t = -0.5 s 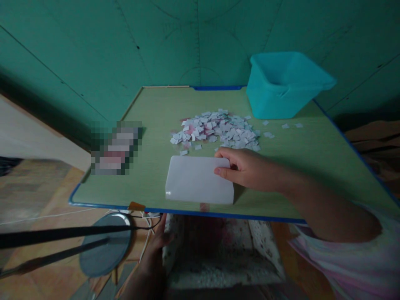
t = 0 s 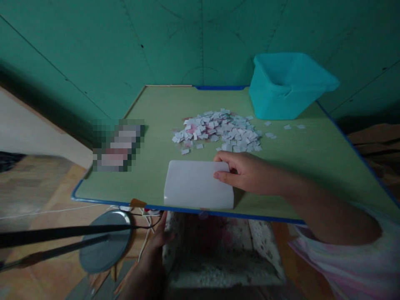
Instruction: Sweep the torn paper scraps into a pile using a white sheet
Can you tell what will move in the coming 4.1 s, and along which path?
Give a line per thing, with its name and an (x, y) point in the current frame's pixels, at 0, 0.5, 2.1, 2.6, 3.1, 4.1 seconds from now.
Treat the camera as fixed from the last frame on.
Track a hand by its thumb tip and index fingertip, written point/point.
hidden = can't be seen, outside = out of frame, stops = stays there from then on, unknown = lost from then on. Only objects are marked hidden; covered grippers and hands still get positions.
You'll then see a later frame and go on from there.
white glossy sheet: (199, 185) (195, 190) (216, 143) (234, 147) (236, 141) (234, 151)
torn paper scraps: (217, 131) (217, 131) (217, 131) (217, 131) (198, 127) (201, 126)
right hand: (216, 176)/(219, 175) (215, 181)/(217, 180) (231, 136)/(229, 132) (244, 129)/(246, 131) (249, 124)/(250, 126) (242, 131)/(245, 133)

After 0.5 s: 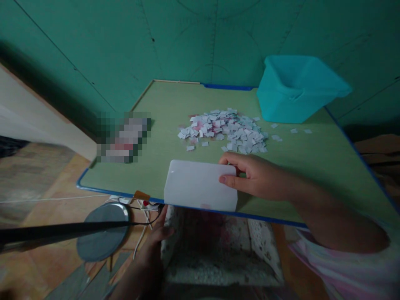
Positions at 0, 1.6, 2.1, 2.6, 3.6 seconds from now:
white glossy sheet: (201, 186) (224, 142) (242, 146) (244, 141) (241, 150)
torn paper scraps: (222, 130) (222, 130) (222, 130) (205, 124) (209, 123)
right hand: (222, 178)/(223, 177) (240, 135)/(237, 131) (254, 128)/(255, 131) (258, 124)/(260, 126) (252, 130)/(255, 133)

